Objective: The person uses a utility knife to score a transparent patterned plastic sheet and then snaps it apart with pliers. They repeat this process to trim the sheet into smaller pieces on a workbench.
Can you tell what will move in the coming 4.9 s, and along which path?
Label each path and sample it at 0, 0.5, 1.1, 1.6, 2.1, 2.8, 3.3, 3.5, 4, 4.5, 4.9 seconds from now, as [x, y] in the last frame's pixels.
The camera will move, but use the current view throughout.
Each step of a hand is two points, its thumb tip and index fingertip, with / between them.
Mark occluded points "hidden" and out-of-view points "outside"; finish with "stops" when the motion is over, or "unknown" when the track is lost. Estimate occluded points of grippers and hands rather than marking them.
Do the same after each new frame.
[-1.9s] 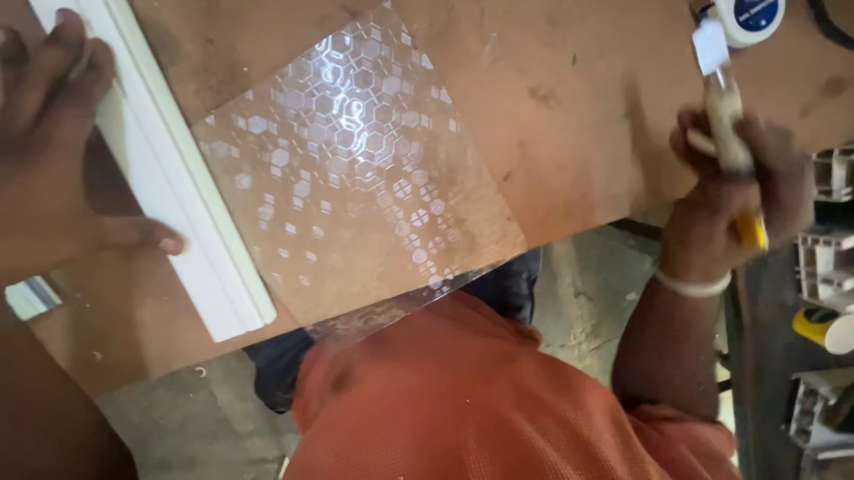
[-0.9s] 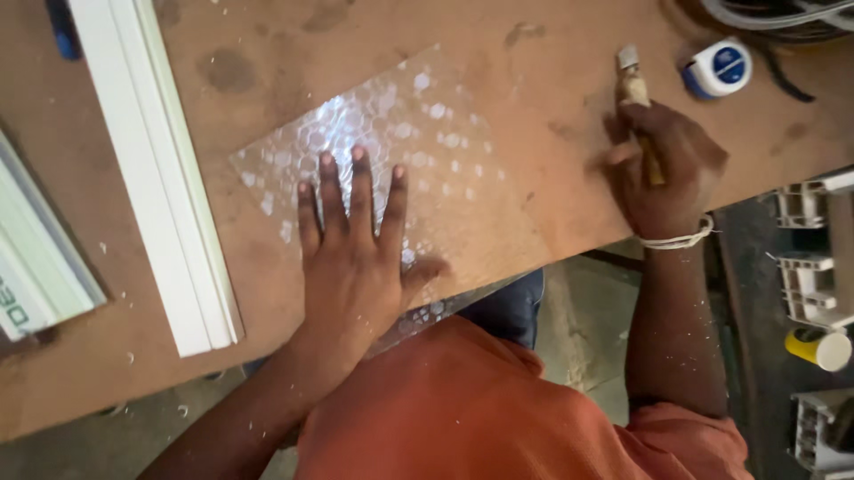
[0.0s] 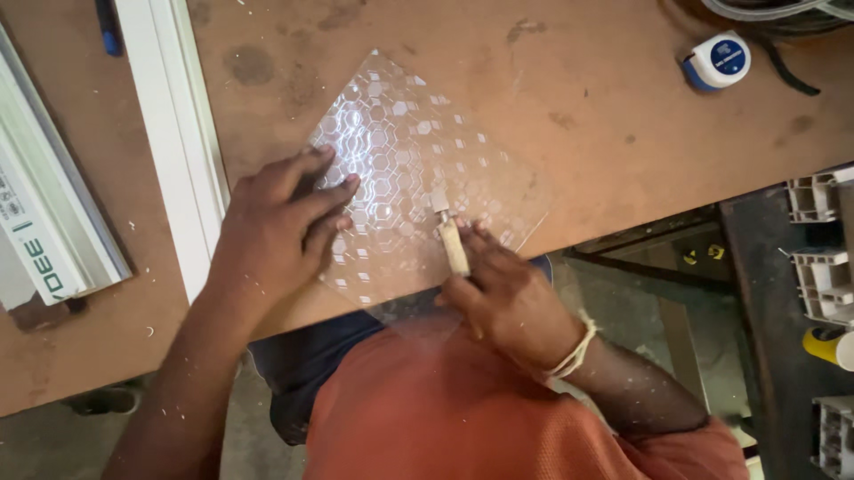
long white plastic profile: [173, 127] [173, 127] [224, 122] [456, 96] [483, 113] [499, 119] [510, 148] [509, 150] [505, 152] [499, 155] [506, 140]
cutter with cream and amber handle: [458, 257] [474, 210] [596, 161] [603, 159] [629, 173] [627, 192] [633, 193] [634, 188] [658, 197] [714, 119] [643, 91]
left hand: [350, 218]/[356, 180] [299, 273]/[257, 216] [229, 187]/[171, 142] [461, 198]/[422, 108] [450, 254]/[456, 99] [478, 255]/[470, 109] [484, 260]/[474, 112] [483, 262]/[473, 115] [490, 259]/[475, 114] [496, 261]/[482, 113] [493, 256]/[483, 115]
right hand: [456, 301]/[460, 284] [473, 261]/[477, 244] [622, 212]/[603, 194] [645, 224]/[600, 183] [686, 249]/[647, 151] [706, 277]/[635, 186] [718, 273]/[641, 185] [719, 271]/[647, 182] [679, 208]/[664, 198] [696, 128]/[670, 122] [580, 79]/[581, 72]

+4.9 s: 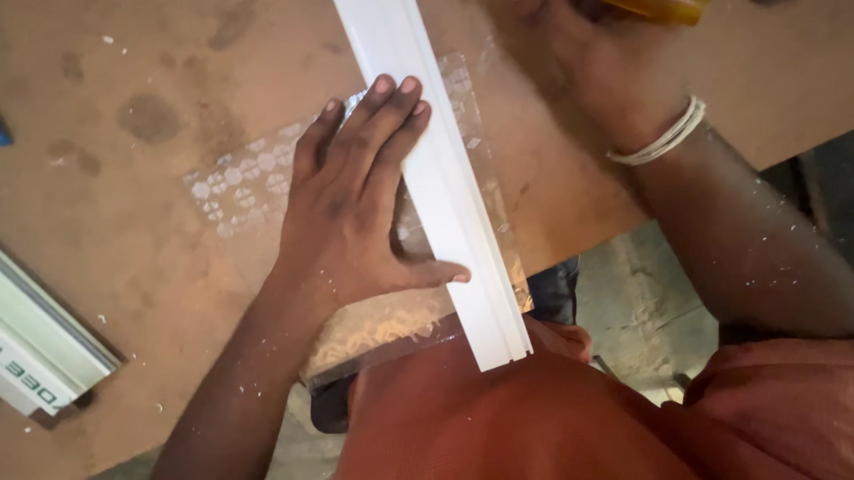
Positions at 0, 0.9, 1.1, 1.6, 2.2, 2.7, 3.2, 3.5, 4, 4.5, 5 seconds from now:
long white plastic profile: [438, 160] [429, 147] [432, 147] [430, 156] [431, 148] [437, 157] [438, 156] [441, 163] [441, 172] stops
cutter with cream and amber handle: [647, 8] [599, 7] [564, 27] [522, 80] [614, 31] [546, 87] [515, 101] [507, 101] [527, 170] [580, 337] [583, 374]
right hand: [554, 9]/outside [504, 35]/[519, 30] [488, 47]/[496, 35] [473, 80]/[489, 63] [609, 38]/[591, 21] [512, 95]/[511, 58] [482, 97]/[485, 69] [472, 103]/[482, 69] [493, 166]/[505, 143] [555, 323]/[552, 296] [558, 345]/[554, 324]

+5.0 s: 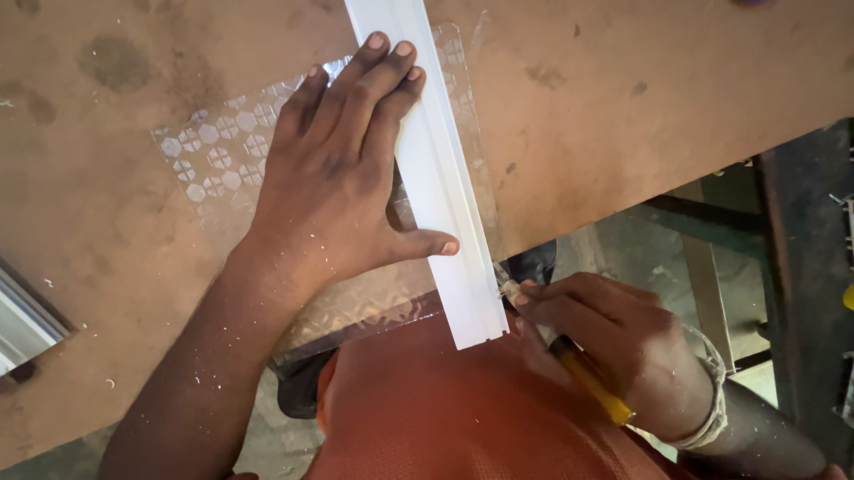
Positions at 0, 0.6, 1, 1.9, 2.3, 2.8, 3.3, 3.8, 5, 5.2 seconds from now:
transparent patterned sheet: [354, 203] [354, 203] [354, 203] [349, 200] [348, 213] [364, 231] [398, 170] [302, 238] [329, 230] [329, 230]
long white plastic profile: [434, 153] [431, 167] [157, 151] [68, 279] stops
cutter with cream and amber handle: [563, 349] [623, 184] [663, 76] outside outside [747, 138] [731, 261] [562, 340] hidden hidden
left hand: [447, 253]/[408, 74] [432, 248]/[399, 71] [159, 236]/[82, 57] [359, 266]/[320, 165] [356, 284]/[326, 183] [371, 266]/[373, 218] [470, 309]/[464, 318] [220, 442]/[288, 368] [393, 254]/[380, 258] [405, 271]/[389, 276]
right hand: [535, 329]/[532, 308] [735, 451]/[741, 420] [629, 74]/[655, 39] [448, 349]/[444, 269] outside [761, 159]/[727, 141] [748, 276]/[724, 244] [578, 348]/[564, 330] [447, 192]/[444, 196] [431, 218]/[431, 220]

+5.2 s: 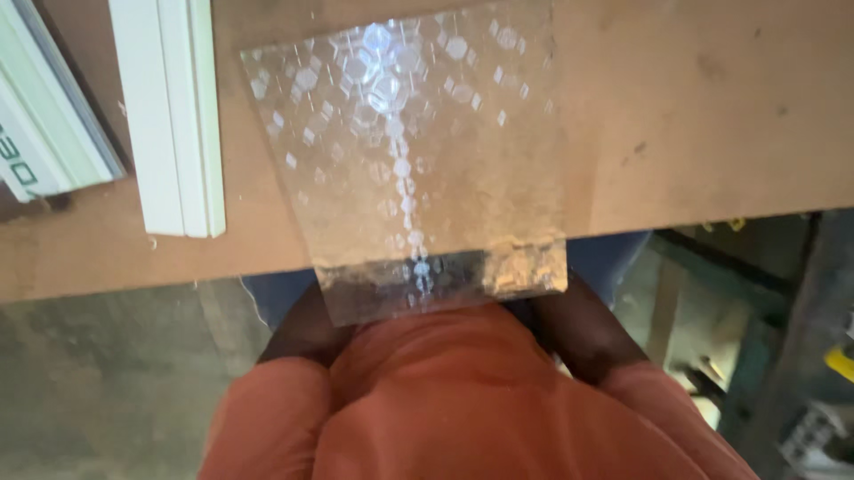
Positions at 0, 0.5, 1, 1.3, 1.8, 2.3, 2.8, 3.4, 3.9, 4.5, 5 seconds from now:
transparent patterned sheet: [420, 167] [420, 167] [434, 112] [419, 135] [416, 140] [419, 141] [429, 141] [434, 150] [435, 150] [438, 148] [430, 154]
cutter with cream and amber handle: hidden [466, 244] [549, 294] [539, 291] [551, 297] [538, 297] [531, 304] [501, 299] [488, 300] [454, 304] [422, 304]
left hand: [424, 230]/[406, 230] [433, 280]/[415, 275] [429, 269]/[448, 242] [414, 260]/[435, 252] [412, 274]/[433, 268] [423, 275]/[445, 268] [323, 280]/[339, 287] [353, 282]/[367, 279] [356, 283]/[374, 287] [359, 282]/[378, 286] [363, 283]/[384, 289]
right hand: [466, 186]/[464, 188] [464, 243]/[466, 238] [554, 290]/[540, 270] [543, 291]/[526, 273] [552, 305]/[535, 282] [535, 309]/[534, 285] [529, 312]/[527, 291] [510, 313]/[509, 290] [494, 314]/[494, 293] [464, 319]/[462, 296] [441, 319]/[438, 292]

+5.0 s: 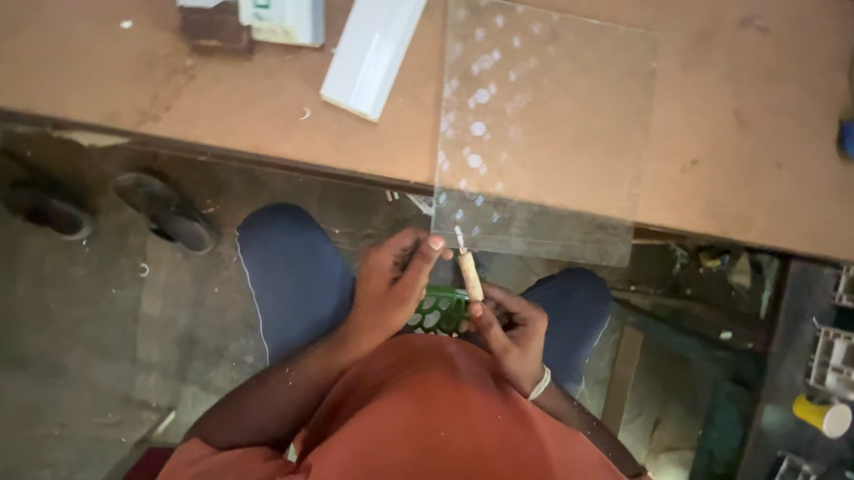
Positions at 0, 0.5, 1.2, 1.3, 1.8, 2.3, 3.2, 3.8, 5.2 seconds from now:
transparent patterned sheet: [540, 133] [543, 132] [540, 129] [539, 130] [539, 130] [536, 133] [522, 133] [516, 136] [527, 133]
cutter with cream and amber handle: [472, 284] [471, 276] [484, 280] [497, 284] [503, 281] [524, 288] [559, 292] [574, 308] [548, 284]
left hand: [435, 243]/[444, 259] [440, 238]/[444, 250] [439, 236]/[443, 252] [438, 235]/[440, 254] [430, 237]/[437, 260] [425, 239]/[431, 261] [407, 243]/[413, 264] [401, 241]/[408, 262] [414, 244]/[419, 264]
right hand: [478, 310]/[475, 288] [476, 298]/[474, 277] [493, 303]/[488, 283] [500, 299]/[494, 283] [506, 306]/[502, 286] [525, 310]/[520, 294] [558, 316]/[555, 298] [570, 323]/[565, 304] [544, 306]/[538, 288]

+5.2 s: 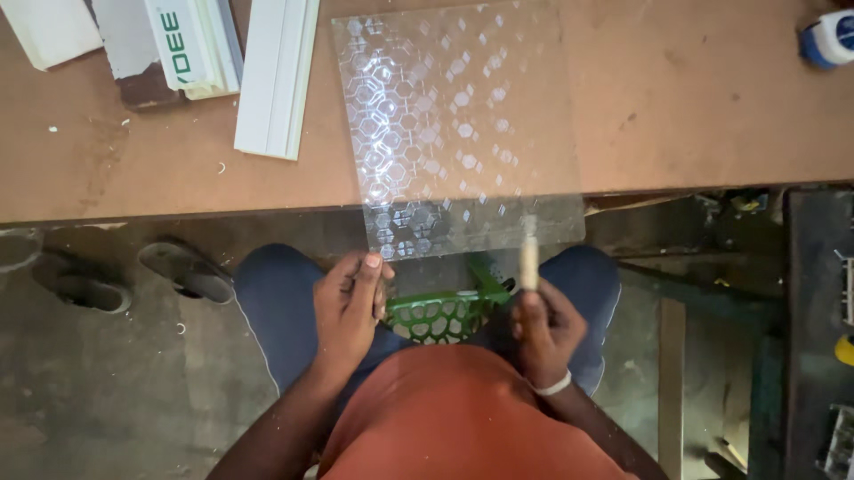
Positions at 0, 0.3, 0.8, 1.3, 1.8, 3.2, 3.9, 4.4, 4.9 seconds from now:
cutter with cream and amber handle: [530, 271] [554, 285] [561, 279] [522, 283] [501, 294] [443, 288] [426, 277] [504, 307] [710, 22]
left hand: [373, 260]/[387, 278] [370, 260]/[385, 280] [369, 260]/[383, 279] [371, 260]/[386, 281] [372, 260]/[389, 279] [382, 259]/[397, 277] [383, 252]/[396, 266] [373, 262]/[387, 276] [350, 213]/[346, 220]
right hand: [528, 294]/[523, 276] [553, 303]/[551, 285] [563, 301]/[556, 283] [531, 309]/[525, 292] [508, 316]/[504, 296] [451, 312]/[446, 290] [441, 304]/[434, 281] [518, 321]/[524, 305] [724, 39]/[750, 12]

